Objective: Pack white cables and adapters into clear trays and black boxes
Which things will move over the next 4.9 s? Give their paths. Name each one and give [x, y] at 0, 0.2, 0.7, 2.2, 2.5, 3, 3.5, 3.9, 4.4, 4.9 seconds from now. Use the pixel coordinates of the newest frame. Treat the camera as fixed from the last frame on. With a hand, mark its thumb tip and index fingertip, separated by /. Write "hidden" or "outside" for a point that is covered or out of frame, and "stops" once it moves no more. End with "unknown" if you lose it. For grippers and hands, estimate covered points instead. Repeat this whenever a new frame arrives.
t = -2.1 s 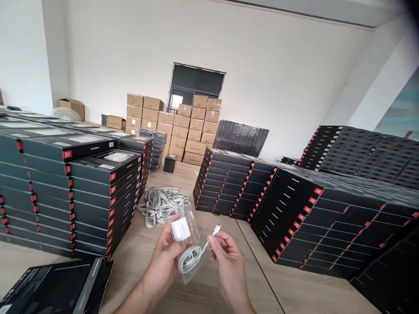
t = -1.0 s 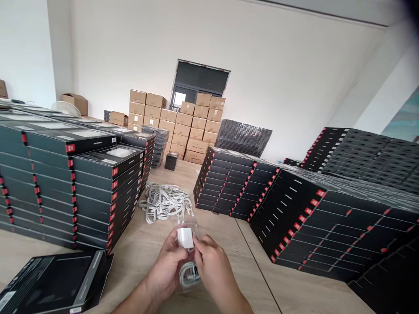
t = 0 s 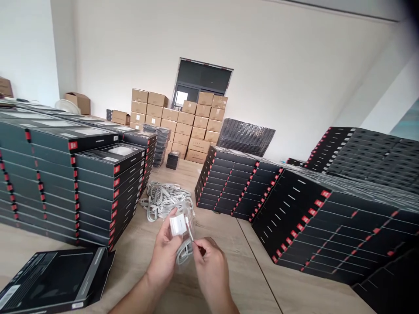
clear tray with white adapter: [181, 234] [178, 231] [184, 235] [189, 239] [187, 237] [185, 240] [192, 256] [200, 259] [199, 248] [205, 241]
coiled white cable: [185, 251] [181, 248] [189, 251] [193, 255] [191, 254] [189, 257] [191, 279] [195, 275] [192, 258] [197, 247]
black windowed box: [60, 277] [60, 277] [60, 277] [60, 277] [60, 277] [60, 277] [60, 277] [60, 277] [77, 296] [144, 292]
left hand: [186, 232]/[175, 208] [182, 231]/[176, 212] [186, 235]/[186, 220] [195, 243]/[195, 227] [193, 241]/[192, 226] [190, 246]/[192, 230] [188, 254]/[201, 251] [184, 258]/[183, 238] outside/[113, 268] [144, 313]/[166, 262]
right hand: [195, 242]/[189, 243] [196, 251]/[185, 239] [203, 236]/[199, 238] [200, 238]/[202, 255] [199, 238]/[200, 255] [197, 239]/[201, 239] [218, 230]/[209, 223] [212, 241]/[211, 233] [216, 239]/[214, 229] [223, 239]/[223, 233]

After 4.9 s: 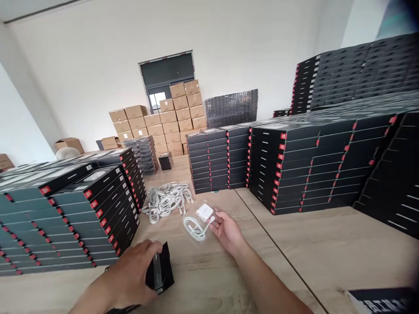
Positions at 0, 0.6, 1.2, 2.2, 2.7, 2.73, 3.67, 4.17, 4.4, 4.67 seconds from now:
clear tray with white adapter: [200, 221] [197, 201] [182, 214] [184, 224] [186, 229] [186, 229] [183, 232] [187, 228] [192, 215] [145, 187]
coiled white cable: [194, 229] [183, 206] hidden hidden hidden hidden hidden hidden hidden hidden
black windowed box: [144, 277] [164, 239] [158, 233] [184, 229] [186, 229] [186, 228] [185, 233] [189, 232] [194, 218] [154, 194]
left hand: [151, 293]/[165, 250] [176, 241]/[176, 209] [171, 238]/[168, 206] [180, 230]/[168, 204] [177, 223]/[178, 209] [177, 224]/[179, 211] [173, 221]/[180, 215] [177, 229]/[179, 210] [198, 245]/[179, 202] [148, 220]/[150, 182]
right hand: [215, 212]/[214, 207] [211, 204]/[216, 191] [201, 209]/[197, 198] [200, 206]/[195, 199] [199, 214]/[198, 216] [199, 214]/[198, 216] [197, 215]/[192, 216] [196, 218]/[195, 212] [204, 205]/[204, 200] [197, 209]/[194, 205]

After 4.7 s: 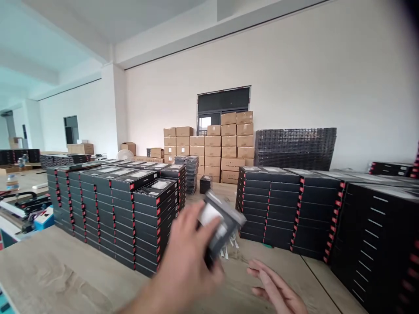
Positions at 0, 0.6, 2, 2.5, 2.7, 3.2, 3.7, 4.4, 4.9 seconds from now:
black windowed box: [215, 229] [160, 182] [156, 182] stops
black windowed box: [393, 195] [393, 195] [393, 195] [391, 206] [322, 250] [224, 279] [213, 273] [214, 284] [201, 296]
clear tray with white adapter: hidden hidden hidden hidden [299, 230] [217, 272] [219, 269] [236, 279] [249, 288]
left hand: [211, 260]/[220, 218] [150, 202]/[170, 187] unknown
right hand: [262, 271]/[251, 261] [246, 292]/[237, 295] outside [406, 221]/[391, 207] [331, 283]/[305, 251] [232, 294]/[226, 264] [247, 287]/[236, 263] [254, 301]/[238, 275] [265, 279]/[268, 289]

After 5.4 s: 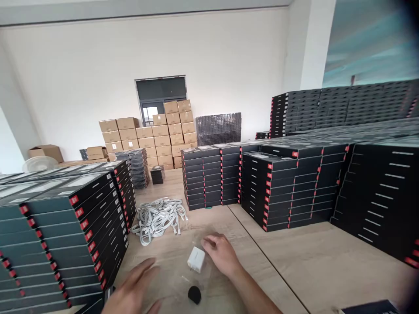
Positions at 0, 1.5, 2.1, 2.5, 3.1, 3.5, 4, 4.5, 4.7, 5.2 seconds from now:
clear tray with white adapter: [196, 271] [182, 269] stops
coiled white cable: hidden hidden [161, 233] [178, 240] [177, 243] [175, 245] [179, 238] [180, 236] [178, 246] [177, 244]
left hand: [150, 291]/[157, 266] [177, 250]/[177, 238] [155, 227]/[163, 234] [176, 239]/[179, 243] [178, 245]/[182, 250] [176, 247]/[179, 249] [177, 246]/[185, 256] [176, 243]/[179, 241] [173, 242]/[174, 239] [171, 238]/[177, 250]
right hand: [201, 238]/[201, 241] [148, 207]/[150, 205] [173, 227]/[164, 231] [182, 229]/[181, 226] [187, 221]/[183, 225] [187, 222]/[185, 226] [186, 223]/[187, 227] [193, 217]/[190, 223] [189, 221]/[187, 226] [185, 245]/[186, 256]

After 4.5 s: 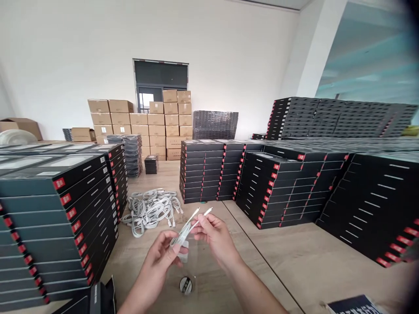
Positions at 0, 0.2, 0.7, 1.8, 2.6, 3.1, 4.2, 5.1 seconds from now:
clear tray with white adapter: [186, 267] [186, 267] [186, 267] [186, 267] [186, 267] [186, 267] [186, 267] [176, 231]
coiled white cable: [183, 233] [180, 244] [179, 240] [165, 234] [175, 241] [176, 237] [189, 240] [195, 234]
left hand: [180, 240]/[181, 237] [176, 239]/[175, 235] [175, 235]/[179, 247] [167, 228]/[168, 236] [180, 243]/[177, 248] [179, 239]/[179, 242] [183, 241]/[187, 245] [178, 237]/[170, 229]
right hand: [199, 213]/[194, 219] [195, 217]/[190, 222] [187, 241]/[188, 254] [199, 215]/[200, 226] [181, 229]/[180, 241] [183, 225]/[180, 233] [190, 217]/[189, 217] [204, 214]/[194, 212]

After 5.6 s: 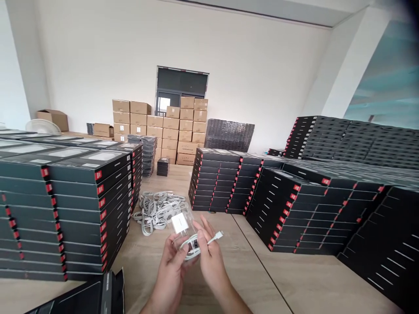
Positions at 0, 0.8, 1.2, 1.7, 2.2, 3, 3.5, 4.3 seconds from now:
clear tray with white adapter: [183, 233] [181, 234] [180, 236] [166, 234] [182, 241] [183, 242] [184, 249] [173, 246]
coiled white cable: [192, 247] [188, 254] [187, 257] [176, 247] [190, 261] [189, 262] [187, 270] [177, 266]
left hand: [187, 242]/[182, 234] [187, 241]/[180, 236] [186, 244]/[180, 239] [172, 238]/[170, 221] [189, 251]/[184, 225] [190, 249]/[188, 227] [188, 257]/[189, 232] [178, 253]/[178, 230]
right hand: [199, 230]/[192, 222] [195, 237]/[193, 225] [190, 244]/[188, 227] [199, 232]/[197, 231] [196, 232]/[198, 228] [194, 233]/[195, 224] [194, 238]/[186, 228] [190, 257]/[181, 226]

